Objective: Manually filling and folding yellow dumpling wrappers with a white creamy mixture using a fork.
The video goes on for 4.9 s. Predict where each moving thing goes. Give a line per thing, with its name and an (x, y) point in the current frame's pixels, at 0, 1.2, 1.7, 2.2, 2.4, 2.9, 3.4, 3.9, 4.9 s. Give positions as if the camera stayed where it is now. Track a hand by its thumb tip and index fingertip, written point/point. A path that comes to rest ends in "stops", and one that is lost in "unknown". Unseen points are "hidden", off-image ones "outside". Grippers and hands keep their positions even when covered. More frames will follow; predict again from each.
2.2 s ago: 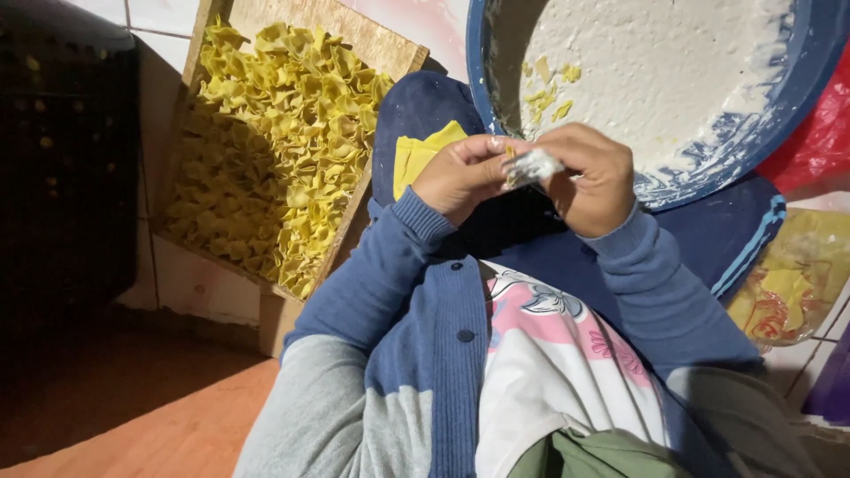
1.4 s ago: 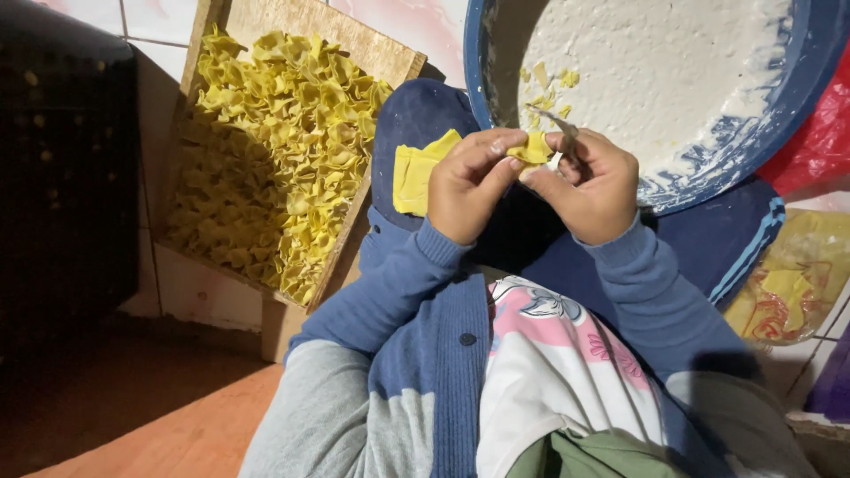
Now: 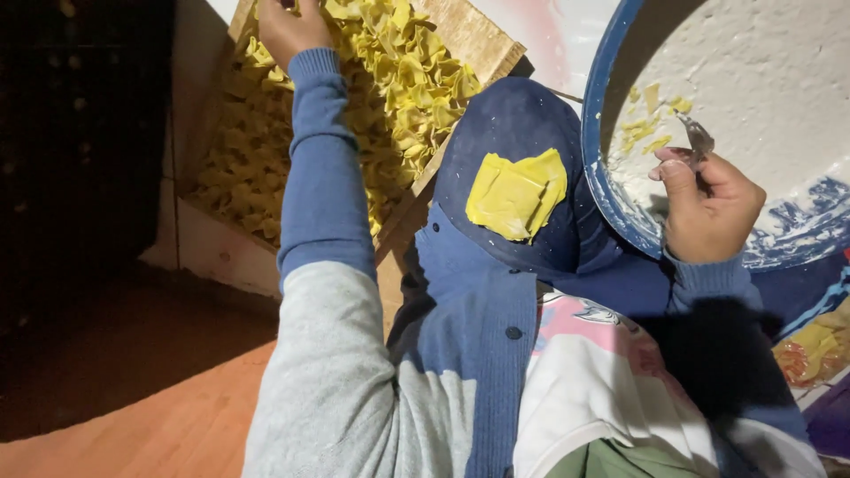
metal fork: (696, 146) (642, 168) (572, 194) (586, 221) (559, 239) (580, 236) (591, 222) (591, 236) (554, 198)
yellow dumpling wrapper: hidden (537, 230) (537, 264) (550, 293) (539, 307) (541, 337) (555, 319) (551, 333) (513, 255)
left hand: outside (522, 238)/(520, 220) (494, 223)/(506, 210) (504, 240)/(494, 213) (543, 261)/(527, 234) (524, 262)/(531, 254) (541, 280)/(540, 269) (541, 276)/(539, 267) (438, 222)/(441, 221)
right hand: (668, 156)/(661, 160) (652, 198)/(657, 179) (564, 222)/(566, 214) (554, 248)/(565, 234) (545, 261)/(542, 254) (554, 259)/(554, 246) (567, 244)/(566, 238) (560, 252)/(561, 252) (535, 227)/(545, 219)

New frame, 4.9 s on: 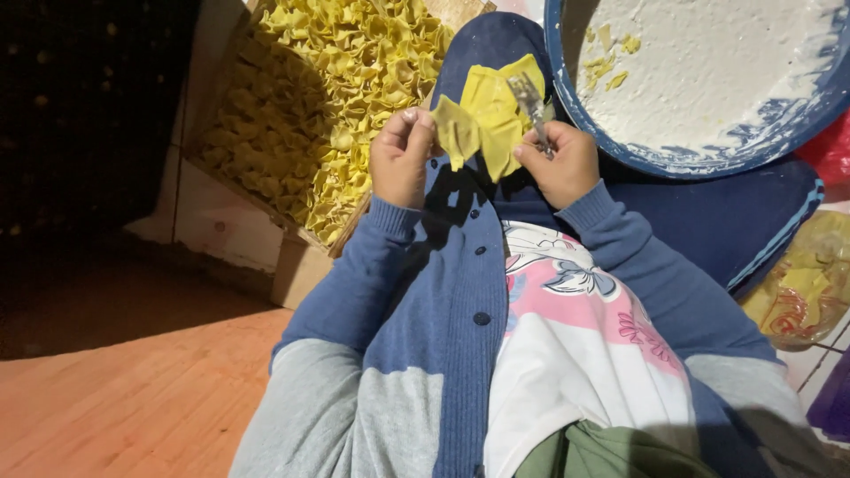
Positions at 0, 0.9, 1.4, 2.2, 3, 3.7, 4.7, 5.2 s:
metal fork: (535, 117) (529, 122) (535, 119) (552, 110) (578, 108) (550, 90) (570, 75) (547, 119)
stack of yellow wrappers: (493, 97) (493, 97) (493, 97) (493, 97) (493, 97) (496, 96) (516, 102) (499, 120)
yellow dumpling wrapper: (456, 131) (507, 155) (502, 149) (421, 115) (511, 141) (505, 139) hidden hidden
left hand: (428, 117)/(431, 119) (505, 154)/(500, 148) (486, 142)/(489, 142) (390, 100)/(402, 110) (512, 168)/(508, 153) (488, 134)/(491, 112) (504, 135)/(507, 103) (478, 120)/(501, 85)
right hand: (520, 148)/(528, 141) (508, 145)/(510, 143) (514, 146)/(519, 145) (537, 139)/(537, 137) (570, 134)/(572, 131) (534, 108)/(540, 116) (522, 114)/(536, 100) (512, 143)/(513, 135)

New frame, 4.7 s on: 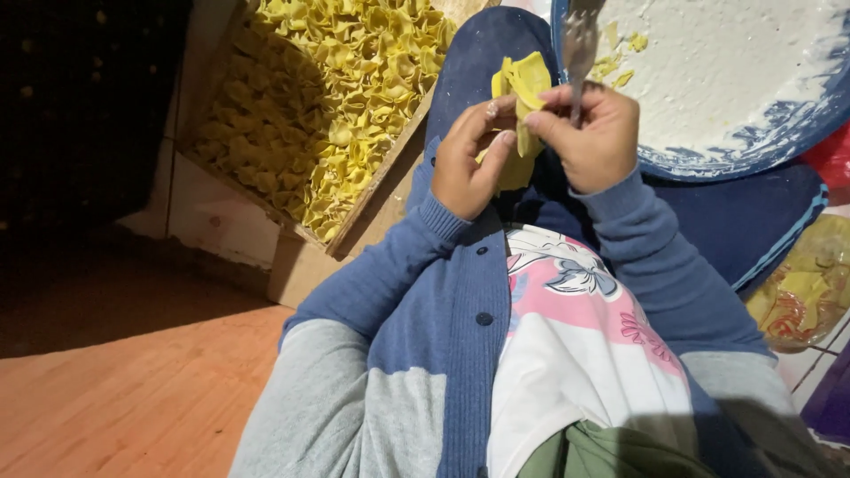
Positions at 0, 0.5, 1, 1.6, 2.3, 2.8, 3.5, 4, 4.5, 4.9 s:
metal fork: (578, 73) (553, 119) (547, 117) (547, 120) (550, 100) (563, 97) (524, 131) (545, 111) (603, 90) (569, 101)
stack of yellow wrappers: (521, 100) (503, 119) (501, 133) (502, 126) (494, 131) (471, 139) (486, 153) (495, 155) (447, 130) (454, 136)
yellow dumpling wrapper: hidden hidden hidden hidden hidden hidden hidden hidden (552, 135) (515, 145)
left hand: (508, 134)/(512, 101) (483, 119)/(506, 82) (478, 114)/(523, 92) (480, 118)/(506, 93) (500, 133)/(515, 85) (448, 117)/(482, 82) (446, 124)/(502, 96) (471, 128)/(507, 97) (403, 109)/(448, 74) (413, 109)/(452, 79)
right hand: (527, 113)/(541, 99) (517, 143)/(518, 134) (514, 143)/(510, 142) (509, 150)/(514, 143) (520, 135)/(522, 144) (524, 130)/(533, 126) (494, 158)/(501, 157) (511, 147)/(518, 147) (570, 123)/(573, 127) (546, 127)/(548, 129)

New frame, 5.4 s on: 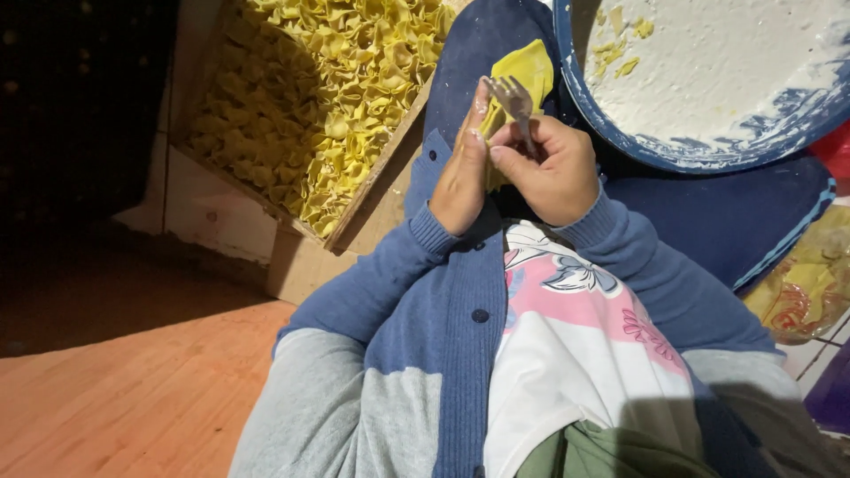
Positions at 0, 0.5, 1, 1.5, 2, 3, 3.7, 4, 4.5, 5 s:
metal fork: (521, 119) (572, 92) (504, 136) (518, 137) (572, 82) (490, 174) (552, 104) (602, 83) (656, 74) (595, 90)
stack of yellow wrappers: (490, 129) (467, 132) (464, 132) (480, 136) (495, 147) (482, 135) (492, 144) (489, 147) (496, 136) (508, 139)
yellow dumpling wrapper: hidden hidden hidden hidden hidden hidden hidden (535, 127) (579, 96) (539, 115)
left hand: (473, 131)/(481, 82) (426, 111)/(457, 71) (412, 103)/(460, 79) (444, 109)/(484, 91) (500, 167)/(498, 107) (465, 119)/(489, 100) (505, 172)/(493, 105) (491, 176)/(492, 110) (495, 144)/(489, 90) (498, 143)/(514, 109)
right hand: (496, 147)/(498, 146) (548, 122)/(551, 127) (484, 168)/(497, 149) (492, 166)/(497, 168) (541, 110)/(542, 115) (477, 181)/(484, 174) (525, 134)/(526, 133) (569, 111)/(563, 112) (622, 83)/(620, 88) (557, 116)/(559, 114)

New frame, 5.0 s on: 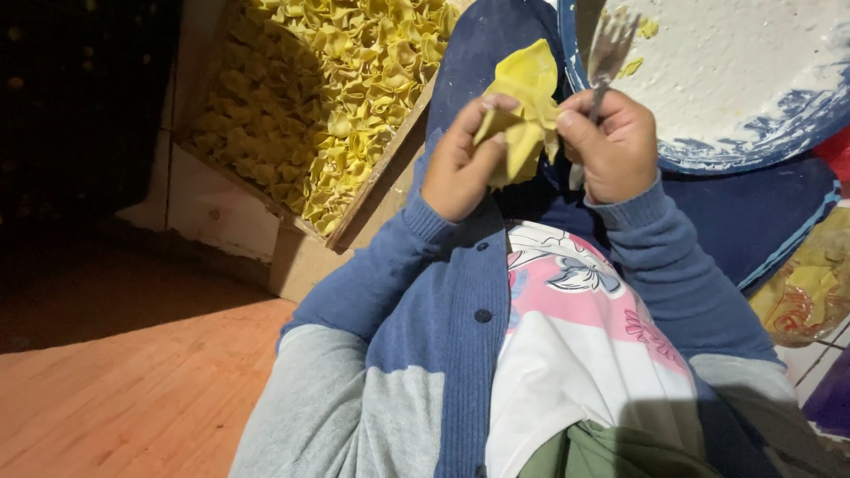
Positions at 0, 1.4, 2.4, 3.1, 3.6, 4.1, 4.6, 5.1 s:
metal fork: (598, 90) (540, 126) (540, 130) (539, 132) (539, 130) (524, 135) (547, 121) (542, 125)
stack of yellow wrappers: (510, 138) (514, 151) (514, 153) (514, 154) (514, 154) (518, 151) (516, 158) (511, 158)
yellow dumpling wrapper: (542, 114) (513, 105) stops
left hand: (501, 142)/(517, 108) (515, 146)/(513, 142) (515, 152)/(515, 148) (515, 153)/(514, 144) (512, 154)/(514, 150) (519, 164)/(521, 159) stops
right hand: (560, 116)/(562, 114) (532, 140)/(530, 145) (528, 137)/(531, 149) (524, 140)/(528, 150) (523, 142)/(527, 150) (534, 143)/(533, 155) (532, 147)/(533, 150) (528, 149)/(535, 152)

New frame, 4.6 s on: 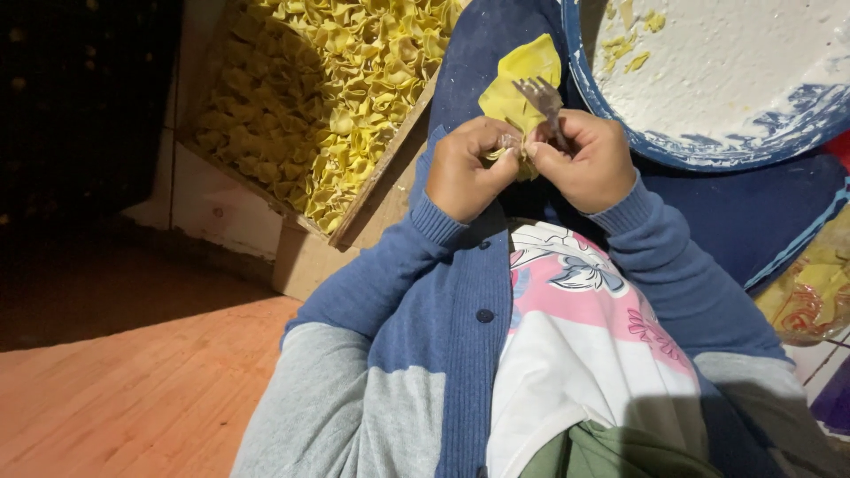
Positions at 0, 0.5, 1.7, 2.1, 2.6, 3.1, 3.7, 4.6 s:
metal fork: (551, 117) (546, 120) (558, 107) (552, 102) (547, 100) (554, 106) (569, 90) (564, 100)
stack of yellow wrappers: (519, 154) (514, 154) (521, 152) (531, 163) (462, 125) (495, 129) (507, 122) (534, 117)
left hand: (517, 151)/(518, 149) (522, 154)/(520, 154) (518, 153)/(516, 152) (531, 163)/(534, 162) (445, 104)/(452, 77) (461, 103)/(487, 81) (482, 128)/(474, 101) (514, 152)/(531, 115)
right hand: (535, 143)/(537, 146) (531, 145)/(539, 148) (543, 135)/(545, 140) (525, 126)/(536, 139) (531, 138)/(525, 115) (526, 143)/(531, 139) (533, 123)/(541, 113) (529, 134)/(536, 119)

